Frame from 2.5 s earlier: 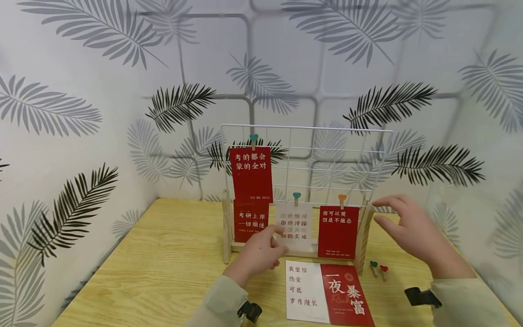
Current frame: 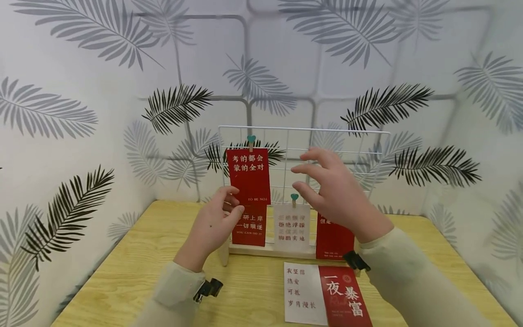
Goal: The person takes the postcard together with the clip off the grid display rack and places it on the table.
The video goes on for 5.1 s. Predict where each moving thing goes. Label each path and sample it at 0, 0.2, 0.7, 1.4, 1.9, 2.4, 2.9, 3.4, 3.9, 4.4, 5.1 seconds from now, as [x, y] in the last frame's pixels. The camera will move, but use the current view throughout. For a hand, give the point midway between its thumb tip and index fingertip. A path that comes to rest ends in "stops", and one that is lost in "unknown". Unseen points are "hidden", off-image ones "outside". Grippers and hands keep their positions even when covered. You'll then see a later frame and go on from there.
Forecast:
left hand: [245, 196] [236, 189] [234, 181] [235, 174] [236, 172] stops
right hand: [292, 178] [285, 174] [271, 156] unknown

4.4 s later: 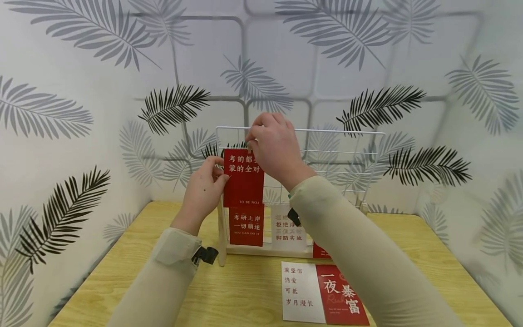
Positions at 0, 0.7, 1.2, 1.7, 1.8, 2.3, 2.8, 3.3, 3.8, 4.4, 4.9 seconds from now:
red postcard reading 考的都会 蒙的全对: [244, 178] [243, 179] [243, 181] [244, 189] [245, 190] [245, 203] [245, 221] [249, 237] [249, 245] [251, 258] [256, 273]
wooden clip with teal heart: [249, 146] [249, 143] [254, 143] [262, 152] [263, 155] [279, 173] [298, 197] [324, 213] [344, 226] [369, 229] [380, 246]
left hand: [231, 168] [231, 169] [230, 172] [231, 179] [231, 180] [232, 192] [233, 206] [239, 214] [240, 218] [243, 231] [247, 243]
right hand: [252, 143] [253, 140] [257, 139] [264, 150] [265, 152] [278, 168] [299, 188] [324, 205] [341, 216] [364, 220] [371, 237]

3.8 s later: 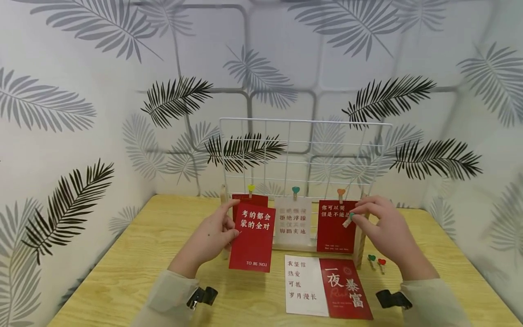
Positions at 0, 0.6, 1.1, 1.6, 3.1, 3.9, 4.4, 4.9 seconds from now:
red postcard reading 考的都会 蒙的全对: [253, 239] [254, 251] [259, 267] [261, 272] [265, 281] stops
wooden clip with teal heart: [348, 221] [374, 223] [385, 241] [388, 254] [392, 267] stops
left hand: [243, 212] [246, 225] [250, 237] [252, 243] [256, 252] [258, 249] [261, 243] [263, 237]
right hand: [345, 211] [369, 215] [376, 232] [379, 242] [381, 253] [379, 245] [377, 229] [373, 219]

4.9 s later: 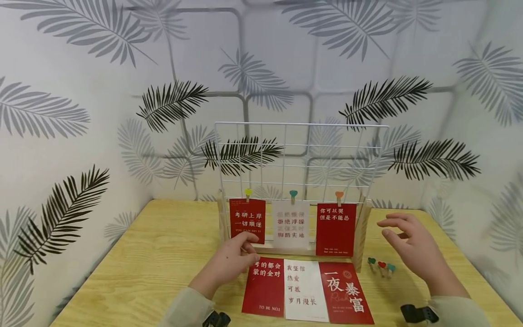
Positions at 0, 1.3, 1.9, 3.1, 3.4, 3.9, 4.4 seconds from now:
left hand: [261, 241] [276, 232] [290, 231] [314, 225] [317, 223] [318, 220] [319, 215]
right hand: [371, 221] [348, 203] [340, 197] [333, 193] stops

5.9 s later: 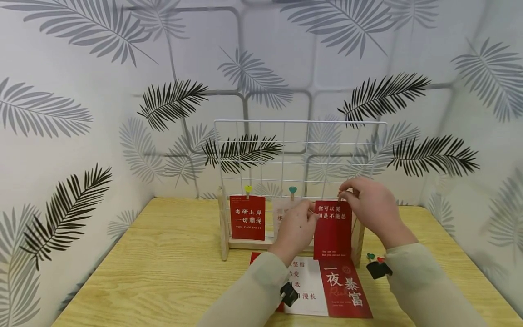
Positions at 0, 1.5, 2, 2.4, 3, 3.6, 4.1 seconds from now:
red postcard reading 你可以哭 但是不能怂: [333, 230] [307, 238] [295, 244] [270, 249] [226, 260] [215, 276] [216, 286]
wooden clip with orange heart: [340, 197] [352, 206] [360, 214] [368, 225] [388, 237] [392, 250] [393, 257]
left hand: [315, 209] [293, 215] [279, 216] [258, 218] [222, 225] [213, 242] [214, 251]
right hand: [336, 192] [348, 199] [354, 207] [362, 215] [379, 224] [383, 236] [383, 241]

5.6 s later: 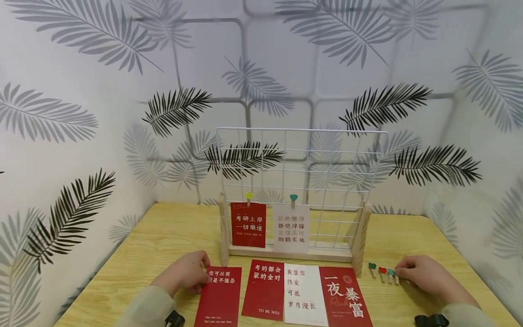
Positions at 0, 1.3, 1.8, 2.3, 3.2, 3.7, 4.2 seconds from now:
left hand: [215, 265] [220, 247] [231, 235] [241, 230] [261, 223] [270, 220] [276, 221]
right hand: [385, 262] [377, 244] [369, 236] [351, 227] [315, 210] [302, 201] [295, 199]

